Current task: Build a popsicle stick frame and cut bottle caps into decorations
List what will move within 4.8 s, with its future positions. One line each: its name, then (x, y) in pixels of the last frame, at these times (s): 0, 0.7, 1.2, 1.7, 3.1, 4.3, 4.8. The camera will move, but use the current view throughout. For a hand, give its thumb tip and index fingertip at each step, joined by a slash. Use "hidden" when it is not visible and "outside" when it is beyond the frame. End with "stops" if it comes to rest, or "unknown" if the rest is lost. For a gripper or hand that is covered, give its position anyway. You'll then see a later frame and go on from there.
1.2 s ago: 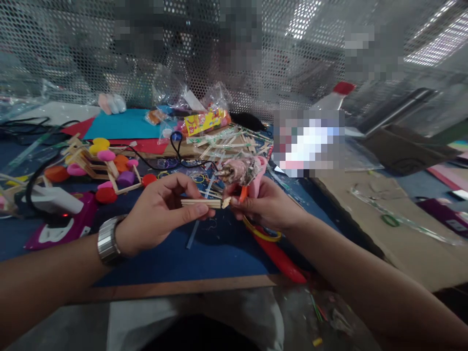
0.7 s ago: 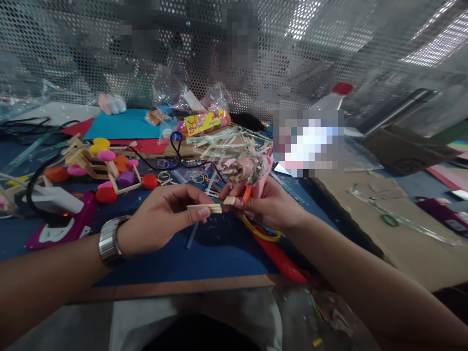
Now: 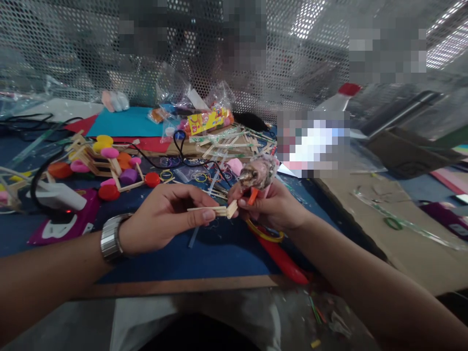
pink hot glue gun: (259, 175) (256, 174) (254, 178) (253, 181) (257, 167) (250, 181) (250, 182)
bundle of wooden sticks: (207, 211) (208, 211) (207, 212) (207, 213) (198, 187) (210, 216) (209, 216)
bundle of wooden sticks: (233, 209) (232, 207) (231, 207) (231, 209) (231, 197) (228, 211) (228, 211)
left hand: (221, 221)/(218, 212) (227, 221)/(216, 213) (222, 224)/(217, 214) (221, 222)/(218, 214) (211, 190)/(205, 182) (221, 215)/(220, 226) (223, 217)/(219, 228)
right hand: (237, 206)/(235, 205) (234, 206)/(235, 203) (229, 211)/(232, 203) (227, 214)/(230, 202) (235, 197)/(233, 191) (229, 213)/(231, 207) (228, 214)/(230, 208)

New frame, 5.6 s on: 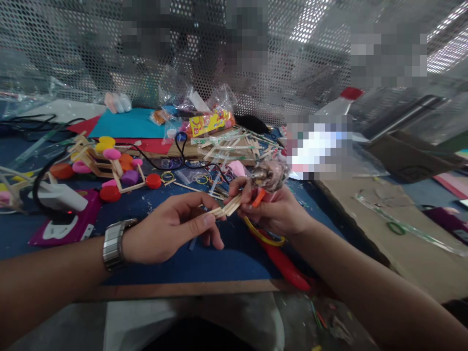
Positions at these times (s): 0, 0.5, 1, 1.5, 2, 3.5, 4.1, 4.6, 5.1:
pink hot glue gun: (268, 178) (259, 186) (258, 187) (255, 187) (254, 188) (242, 190) (250, 177) (254, 166) (257, 160)
bundle of wooden sticks: (210, 214) (210, 216) (210, 218) (210, 219) (209, 217) (208, 216) (200, 201) (189, 197) (185, 192)
bundle of wooden sticks: (233, 205) (229, 211) (228, 214) (228, 215) (227, 213) (224, 214) (227, 204) (227, 193) (230, 186)
left hand: (225, 215)/(218, 223) (222, 218)/(218, 224) (223, 218)/(218, 225) (222, 219)/(219, 225) (219, 219)/(218, 224) (218, 220)/(223, 219) (220, 215)/(205, 208) (212, 201)/(192, 197) (206, 193)/(187, 196)
right hand: (241, 208)/(243, 203) (236, 223)/(238, 211) (233, 225)/(236, 212) (232, 224)/(235, 213) (233, 227)/(235, 213) (231, 225)/(233, 212) (232, 217)/(233, 202) (233, 201)/(237, 191) (235, 189)/(238, 184)

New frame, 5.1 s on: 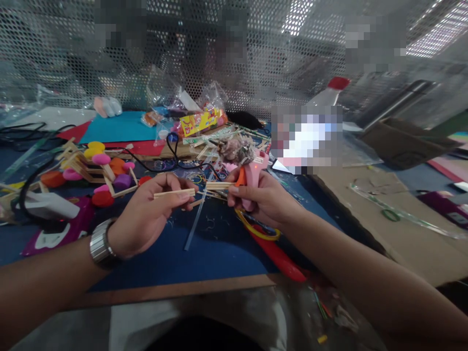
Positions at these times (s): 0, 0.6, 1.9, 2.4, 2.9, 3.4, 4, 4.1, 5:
pink hot glue gun: (245, 158) (247, 158) (248, 154) (241, 164) (236, 175) (237, 176) (245, 175) (249, 174) (246, 180)
bundle of wooden sticks: (174, 194) (184, 186) (202, 200) (210, 216) (210, 220) stops
bundle of wooden sticks: (220, 185) (223, 189) (226, 186) (228, 204) (228, 210) (227, 210) (229, 207) (230, 201) (229, 209)
left hand: (196, 194)/(177, 198) (200, 202)/(193, 196) (203, 210)/(199, 215) (208, 224)/(207, 232) (207, 224)/(207, 238) stops
right hand: (224, 188)/(229, 182) (227, 188)/(231, 180) (231, 184)/(232, 178) (228, 201)/(229, 194) (225, 212)/(222, 204) (225, 212)/(227, 207) (229, 206)/(229, 206) (231, 205)/(230, 204) (229, 217)/(232, 202)

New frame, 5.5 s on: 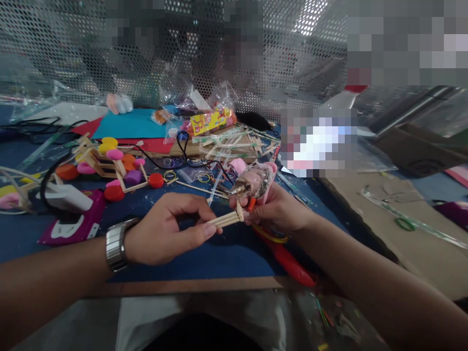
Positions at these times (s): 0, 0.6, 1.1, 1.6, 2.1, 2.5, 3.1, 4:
pink hot glue gun: (255, 182) (256, 183) (255, 186) (257, 176) (258, 171) (253, 178) (249, 184) (241, 188)
bundle of wooden sticks: (223, 220) (223, 221) (222, 219) (194, 191) (209, 200) (203, 205) (203, 211) (205, 217)
bundle of wooden sticks: (240, 211) (239, 212) (239, 213) (227, 198) (227, 197) (227, 203) (226, 213) (224, 218)
left hand: (217, 226)/(217, 239) (218, 226)/(215, 238) (218, 222)/(214, 234) (205, 191)/(197, 214) (211, 194)/(209, 211) (215, 211)/(215, 202) (216, 220)/(214, 210) (225, 230)/(223, 217)
right hand: (237, 223)/(241, 207) (239, 224)/(243, 209) (235, 227)/(243, 212) (236, 210)/(240, 201) (235, 206)/(239, 198) (232, 209)/(235, 202) (229, 217)/(237, 213) (223, 221)/(236, 215)

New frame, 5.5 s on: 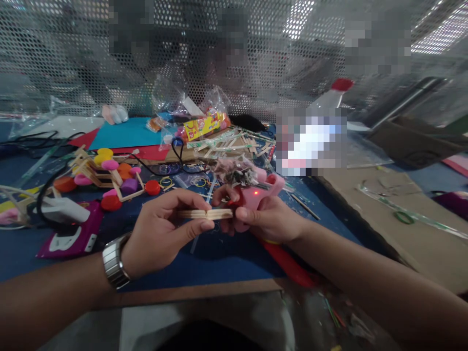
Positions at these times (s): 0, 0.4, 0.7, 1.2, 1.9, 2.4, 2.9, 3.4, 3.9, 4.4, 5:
pink hot glue gun: (247, 180) (262, 170) (263, 182) (258, 190) (256, 193) stops
bundle of wooden sticks: (195, 214) (191, 205) (182, 202) (193, 204) (196, 210) stops
bundle of wooden sticks: (220, 214) (227, 208) (230, 218) (231, 212) (228, 212) stops
left hand: (216, 222)/(207, 212) (211, 209)/(202, 205) (203, 205)/(198, 204) (194, 203)/(193, 203) (192, 206)/(195, 211) stops
right hand: (236, 214)/(234, 207) (245, 209)/(252, 197) (252, 204)/(255, 210) (236, 212)/(226, 198) (238, 213)/(220, 207) (236, 213)/(219, 207) (235, 213)/(218, 208) (236, 214)/(220, 209) stops

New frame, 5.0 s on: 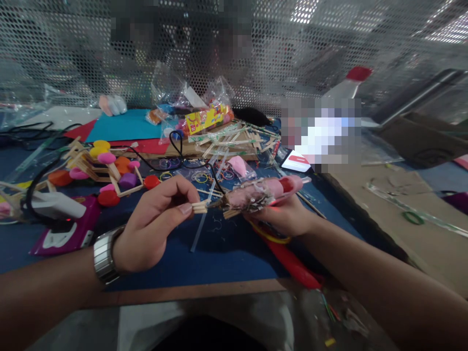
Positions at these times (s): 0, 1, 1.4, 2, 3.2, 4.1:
pink hot glue gun: (262, 191) (261, 193) (261, 193) (262, 194) (262, 193) (266, 180)
bundle of wooden sticks: (197, 208) (197, 207) (197, 206) (197, 206) (196, 203) (191, 191)
bundle of wooden sticks: (232, 213) (232, 214) (232, 215) (233, 214) (233, 213) (230, 200)
left hand: (193, 203)/(196, 209) (193, 202)/(197, 208) (193, 202)/(196, 208) (195, 202)/(195, 208) (195, 199)/(195, 204) (189, 191)/(190, 192)
right hand: (241, 212)/(225, 206) (244, 212)/(226, 210) (245, 213)/(228, 210) (243, 212)/(225, 209) (242, 214)/(225, 208) (236, 204)/(242, 197)

